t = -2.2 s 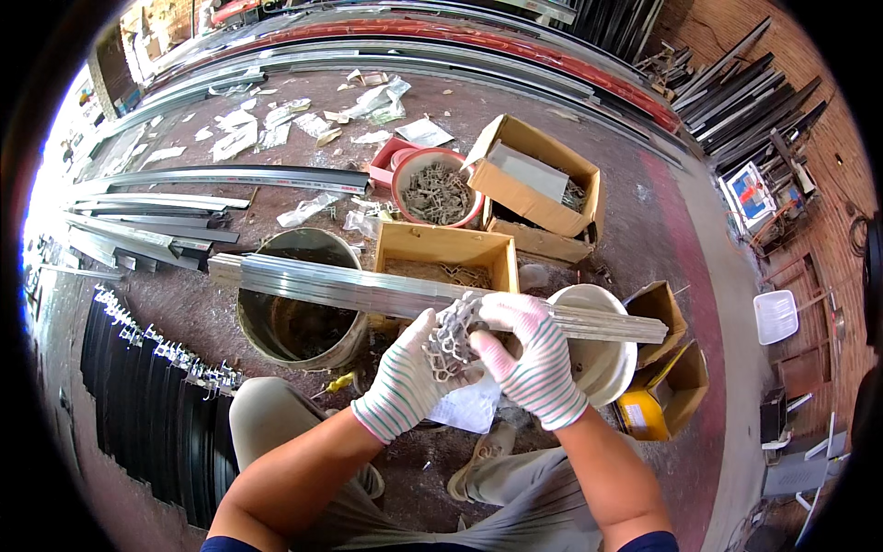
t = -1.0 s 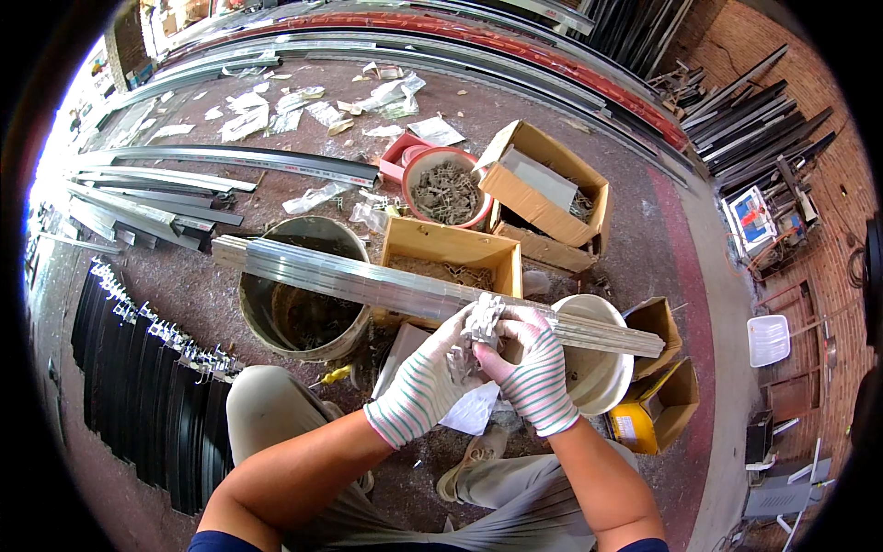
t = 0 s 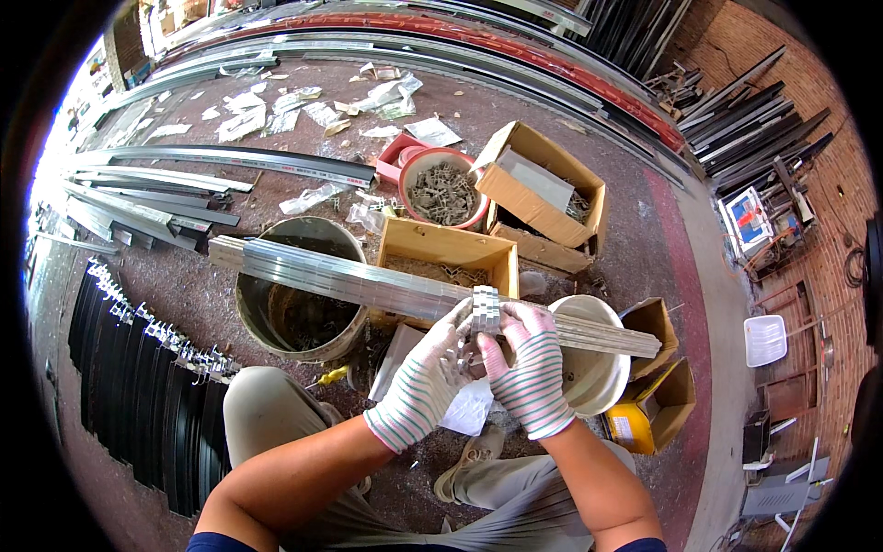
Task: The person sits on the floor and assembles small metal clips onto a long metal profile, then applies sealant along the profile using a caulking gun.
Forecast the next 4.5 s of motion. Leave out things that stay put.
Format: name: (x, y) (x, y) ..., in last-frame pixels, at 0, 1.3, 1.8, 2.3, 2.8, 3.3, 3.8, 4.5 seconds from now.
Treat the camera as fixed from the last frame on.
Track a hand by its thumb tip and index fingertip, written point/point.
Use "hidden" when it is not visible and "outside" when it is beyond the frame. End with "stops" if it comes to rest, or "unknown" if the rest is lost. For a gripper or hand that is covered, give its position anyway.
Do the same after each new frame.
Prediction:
bunch of small metal clips: (479, 323) (455, 364) (456, 367) (456, 368) (456, 366) (455, 358) (463, 321) (511, 325)
left hand: (453, 319)/(474, 299) (444, 327)/(468, 313) (446, 326)/(469, 316) (445, 328)/(471, 318) (445, 325)/(472, 318) (435, 312)/(473, 309) (456, 324)/(453, 284) (471, 330)/(468, 294)
right hand: (484, 341)/(499, 317) (552, 326)/(556, 327) (554, 325)/(555, 325) (547, 324)/(555, 325) (573, 321)/(568, 315) (465, 395)/(470, 357) (488, 350)/(484, 347) (516, 337)/(515, 338)

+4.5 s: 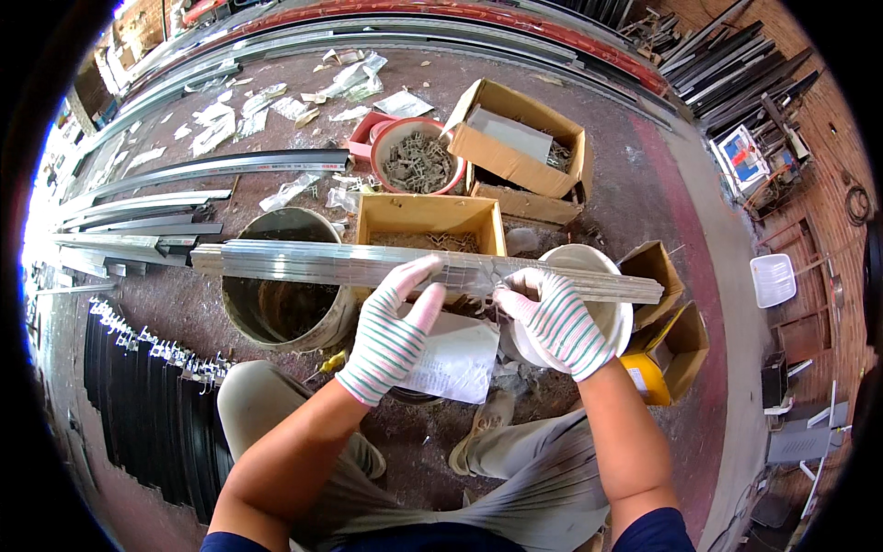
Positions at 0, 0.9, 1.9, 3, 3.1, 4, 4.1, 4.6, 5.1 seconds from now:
bunch of small metal clips: (488, 283) (460, 296) (436, 299) (552, 279) (555, 281) hidden hidden hidden hidden
left hand: (442, 293)/(437, 256) (459, 315)/(447, 277) (440, 316)/(425, 277) (454, 332)/(439, 284) (453, 330)/(440, 283) (444, 320)/(439, 292) (454, 337)/(452, 304) (470, 405)/(469, 370) unknown
right hand: (495, 295)/(496, 296) (472, 331)/(472, 306) (446, 332)/(452, 293) (554, 279)/(547, 271) (556, 280)/(549, 274) (543, 280)/(540, 265) (516, 320)/(517, 289) (508, 341)/(514, 299) (514, 339)/(524, 299)

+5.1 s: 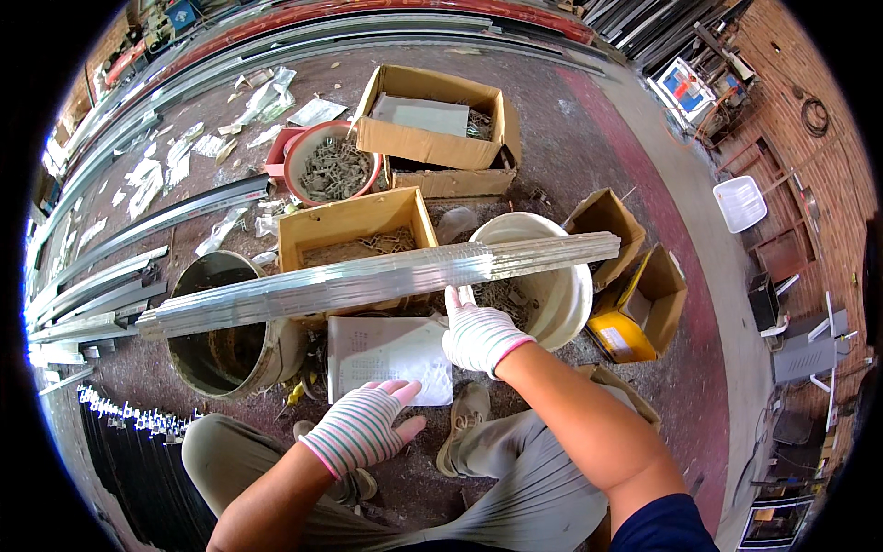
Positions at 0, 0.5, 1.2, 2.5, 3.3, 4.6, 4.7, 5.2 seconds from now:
bunch of small metal clips: hidden hidden hidden hidden hidden (609, 530) (620, 526) (683, 439)
right hand: (455, 335)/(460, 288) (459, 331)/(465, 284) (468, 323)/(479, 281) (654, 464)/(651, 463) (561, 520)/(578, 516) (611, 536)/(608, 527) (625, 531)/(621, 519) (689, 465)/(688, 430)

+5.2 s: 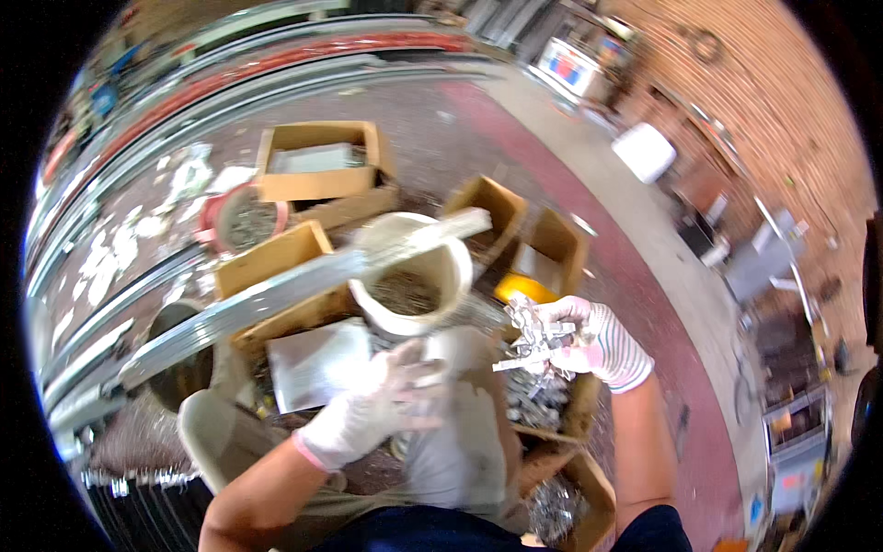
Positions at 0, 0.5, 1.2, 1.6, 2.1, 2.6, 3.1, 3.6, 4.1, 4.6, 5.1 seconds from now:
bunch of small metal clips: (535, 335) (249, 327) (237, 328) (245, 332) (247, 323) (257, 328) (261, 333) (262, 332) (259, 337) (264, 342) (254, 334)
left hand: (380, 353)/(425, 348) (202, 315)/(244, 284) (205, 311)/(234, 291) (218, 315)/(245, 297) (222, 319)/(247, 303) (228, 320)/(251, 308) (236, 322)/(278, 320) (247, 321)/(268, 315) (245, 322)/(266, 311) (243, 327)/(270, 318) (234, 324)/(255, 313)
right hand: (555, 359)/(539, 327) (262, 353)/(233, 316) (265, 328)/(221, 285) (269, 321)/(246, 296) (273, 301)/(257, 279) (277, 285)/(267, 261) (264, 334)/(253, 308) (269, 286)/(257, 265) (264, 314)/(245, 294) (276, 331)/(260, 299) (267, 334)/(247, 310)

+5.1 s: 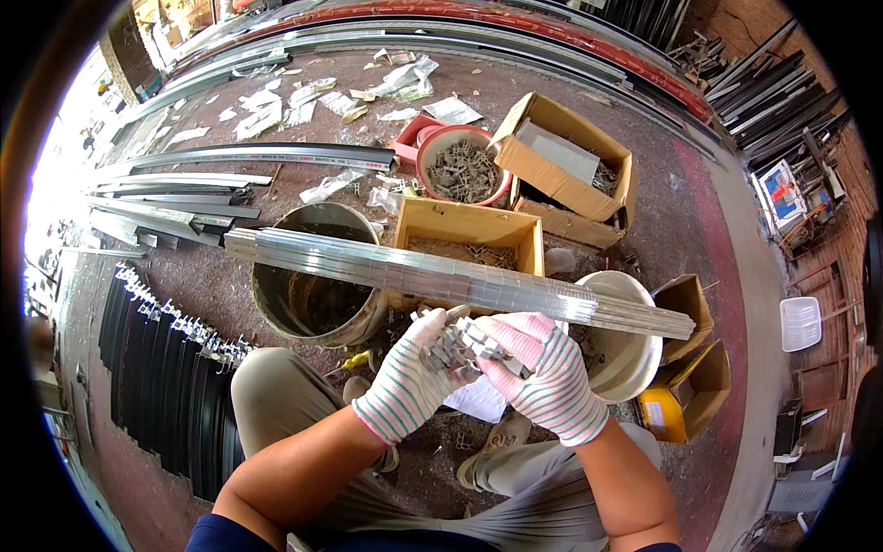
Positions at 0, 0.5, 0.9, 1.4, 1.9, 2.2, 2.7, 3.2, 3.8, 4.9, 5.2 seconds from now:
bunch of small metal clips: (462, 345) (458, 342) (453, 342) (426, 334) (456, 328) (478, 324) (551, 289) (607, 303) (604, 309) (579, 306) (579, 306)
left hand: (437, 312)/(467, 309) (430, 308)/(464, 304) (426, 309)/(462, 306) (402, 296)/(442, 292) (426, 303)/(476, 306) (437, 314)/(481, 312) (456, 302)/(471, 297) (428, 293)/(470, 298) (421, 294)/(465, 299) (415, 266)/(470, 274) (401, 267)/(453, 282)
right hand: (485, 362)/(482, 324) (469, 376)/(481, 318) (473, 368)/(481, 327) (467, 364)/(464, 326) (450, 365)/(476, 305) (467, 358)/(492, 296) (537, 316)/(555, 278) (603, 302)/(625, 289) (607, 309)/(608, 296) (470, 385)/(468, 377) (446, 385)/(442, 373)

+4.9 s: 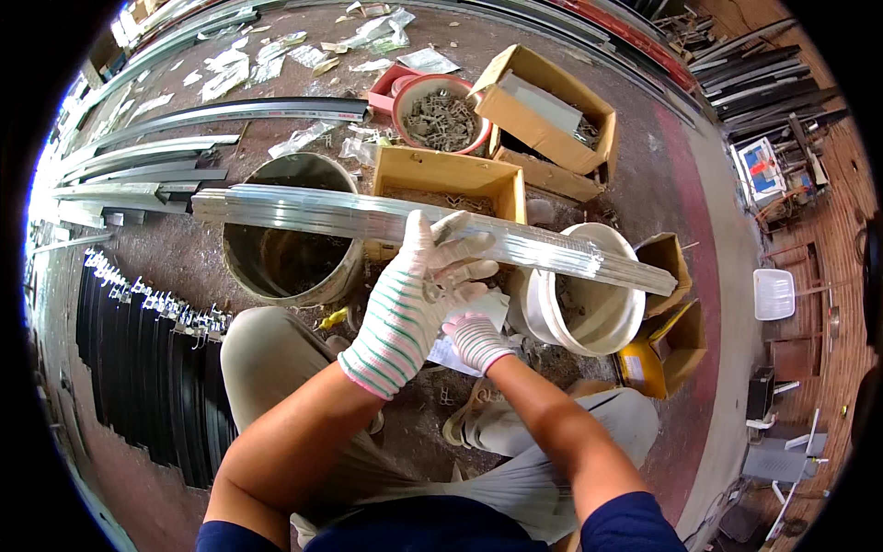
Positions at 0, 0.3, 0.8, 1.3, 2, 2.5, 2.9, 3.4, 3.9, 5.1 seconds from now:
single small metal clip: hidden hidden (507, 290) (606, 431) (605, 484) (604, 497) (604, 497) (602, 503) (567, 546) hidden
left hand: (416, 210)/(468, 222) (397, 213)/(449, 229) (457, 225)/(496, 243) (607, 394)/(615, 405) (446, 202)/(449, 204) (343, 169)/(351, 162) unknown
right hand: (455, 339)/(452, 331) (430, 340)/(424, 328) (507, 322)/(519, 283) (635, 467)/(657, 448) (654, 458)/(649, 462) (581, 518)/(583, 517) (582, 497)/(586, 493) (581, 509)/(588, 500) (563, 548)/(570, 539) (586, 284)/(591, 247)

